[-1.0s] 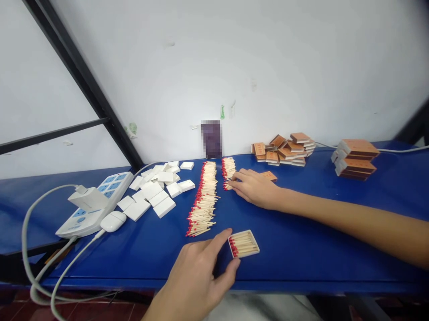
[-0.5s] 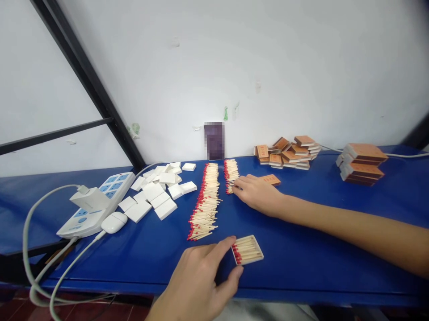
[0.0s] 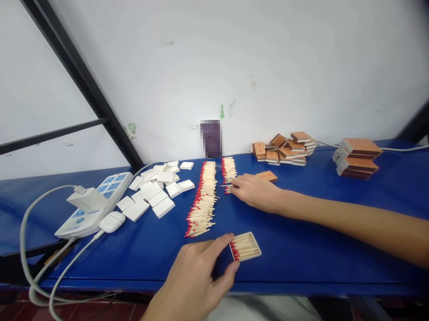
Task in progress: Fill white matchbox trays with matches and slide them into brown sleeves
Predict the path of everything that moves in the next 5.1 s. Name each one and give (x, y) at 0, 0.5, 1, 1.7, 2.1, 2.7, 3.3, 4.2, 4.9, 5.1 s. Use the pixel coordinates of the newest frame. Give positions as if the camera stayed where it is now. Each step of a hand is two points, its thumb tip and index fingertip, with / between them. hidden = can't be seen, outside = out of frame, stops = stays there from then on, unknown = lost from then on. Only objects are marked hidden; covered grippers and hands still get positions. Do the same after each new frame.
right hand: (238, 193)/(236, 194) (239, 195)/(237, 196) (236, 178)/(228, 180) (230, 177)/(233, 177) (231, 183)/(229, 185) (236, 186)/(231, 187) (236, 187)/(232, 189) (235, 195)/(230, 191) (234, 198)/(231, 198) (233, 195)/(231, 198)

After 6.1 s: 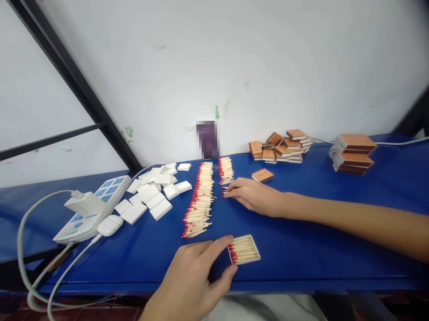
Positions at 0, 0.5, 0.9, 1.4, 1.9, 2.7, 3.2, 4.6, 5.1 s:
small bunch of red-tipped matches: (227, 194) (227, 196) (229, 198) (231, 200) (230, 200) (239, 204) (242, 205) (245, 206) (243, 246)
right hand: (233, 196)/(225, 200) (230, 198)/(229, 202) (228, 202)/(231, 201) (236, 201)/(231, 205) (234, 201)/(230, 204) (246, 204)/(240, 206) (253, 205)/(246, 209) (253, 209)/(248, 210) (257, 254)/(247, 253)

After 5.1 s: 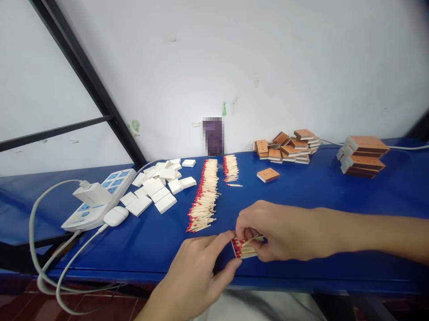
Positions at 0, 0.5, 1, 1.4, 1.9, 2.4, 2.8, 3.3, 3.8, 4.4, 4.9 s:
brown matchbox sleeve: (268, 175) (268, 175) (268, 175) (268, 175) (268, 175) (268, 175) (268, 175) (266, 175) (276, 212) (291, 243) (289, 228)
left hand: (236, 259)/(240, 239) (235, 261)/(239, 243) (236, 261)/(239, 244) (236, 260)/(239, 243) (234, 261)/(239, 242) (235, 261)/(239, 238) (232, 260)/(238, 234) (229, 258)/(242, 243) (229, 256)/(245, 249) stops
right hand: (263, 251)/(252, 249) (257, 251)/(249, 253) (250, 247)/(247, 256) (247, 244)/(242, 252) (247, 243)/(241, 251) (251, 241)/(252, 249) (254, 213)/(249, 221) (271, 184)/(270, 182) (287, 212)/(286, 218) (304, 258)/(302, 255) (290, 235)/(276, 222)

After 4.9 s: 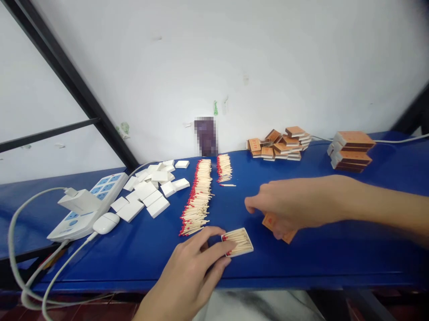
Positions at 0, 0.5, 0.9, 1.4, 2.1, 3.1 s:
white tray filled with matches: (238, 243) (237, 242) (238, 244) (237, 243) (234, 239) (231, 252)
brown matchbox sleeve: (279, 227) (270, 219) (265, 212) (260, 226) (257, 233) (242, 248)
small bunch of red-tipped matches: (239, 242) (237, 241) (238, 242) (237, 242) (235, 239) (229, 253)
left hand: (223, 258)/(238, 247) (222, 257)/(237, 247) (221, 259)/(237, 249) (222, 257)/(237, 246) (223, 255)/(236, 239) (230, 268)/(234, 244)
right hand: (281, 233)/(268, 221) (279, 230)/(255, 223) (275, 225)/(253, 206) (280, 234)/(262, 226) (265, 251)/(262, 232) (254, 265)/(248, 248)

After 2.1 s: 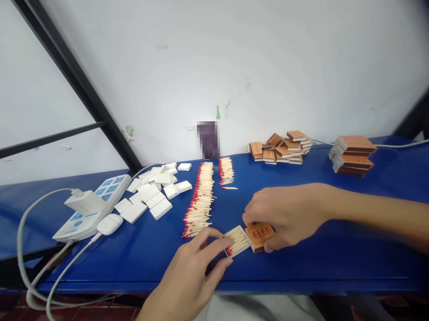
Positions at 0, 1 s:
white tray filled with matches: (237, 242) (234, 254)
brown matchbox sleeve: (260, 235) (246, 249)
small bunch of red-tipped matches: (237, 242) (232, 255)
left hand: (226, 257)/(239, 241) (233, 270)/(236, 246)
right hand: (268, 254)/(264, 235) (257, 268)/(251, 250)

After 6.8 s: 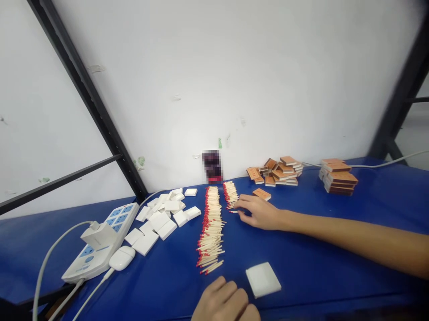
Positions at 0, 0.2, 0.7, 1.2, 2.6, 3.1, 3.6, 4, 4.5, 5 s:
left hand: (259, 306)/outside (256, 306)/(244, 320) (252, 311)/(260, 291) (256, 311)/(260, 295) stops

